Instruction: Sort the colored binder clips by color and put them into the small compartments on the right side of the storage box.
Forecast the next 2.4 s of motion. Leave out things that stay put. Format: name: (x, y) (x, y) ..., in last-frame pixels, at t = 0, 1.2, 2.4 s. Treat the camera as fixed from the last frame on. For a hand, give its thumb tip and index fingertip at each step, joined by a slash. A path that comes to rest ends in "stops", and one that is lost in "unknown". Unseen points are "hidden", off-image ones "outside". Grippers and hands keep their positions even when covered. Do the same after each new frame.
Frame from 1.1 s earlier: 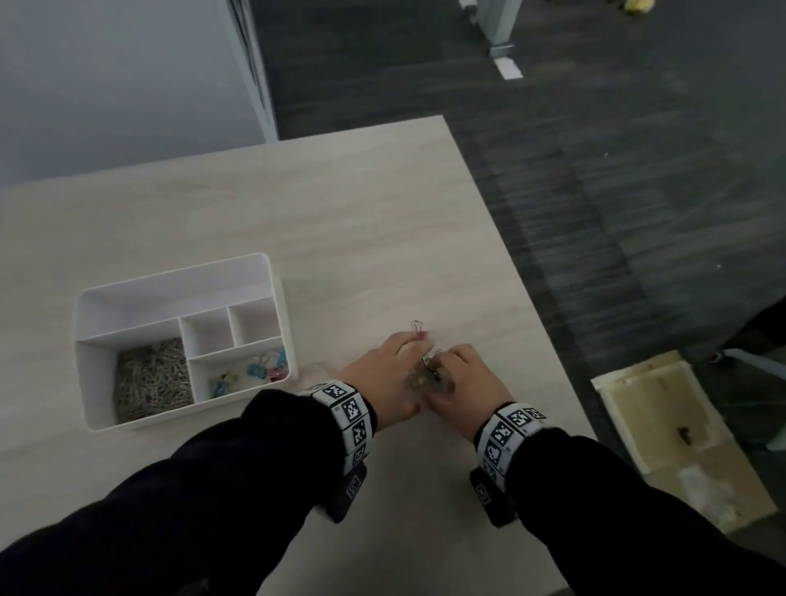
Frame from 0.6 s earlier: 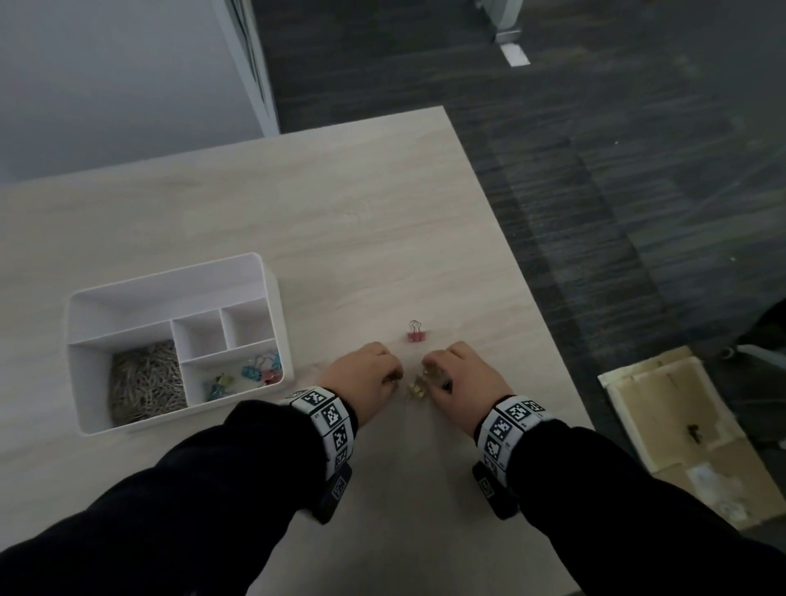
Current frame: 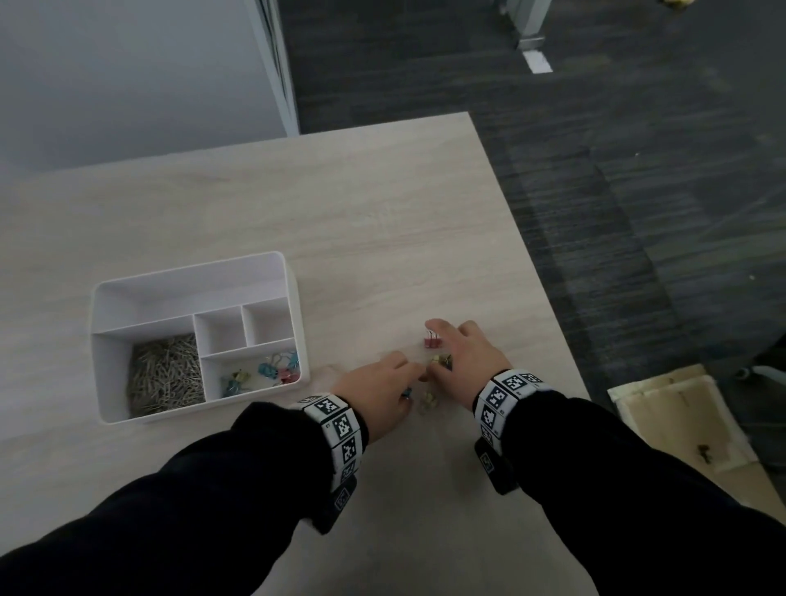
red binder clip: (432, 340) (295, 353) (233, 384)
yellow binder clip: (445, 361) (308, 371) hidden
yellow binder clip: (427, 399) (239, 377) hidden
left hand: (409, 394)/(425, 373) (250, 368)/(251, 365) (156, 414)/(167, 405)
right hand: (430, 365)/(427, 327) (311, 354)/(312, 358) (249, 388)/(245, 382)

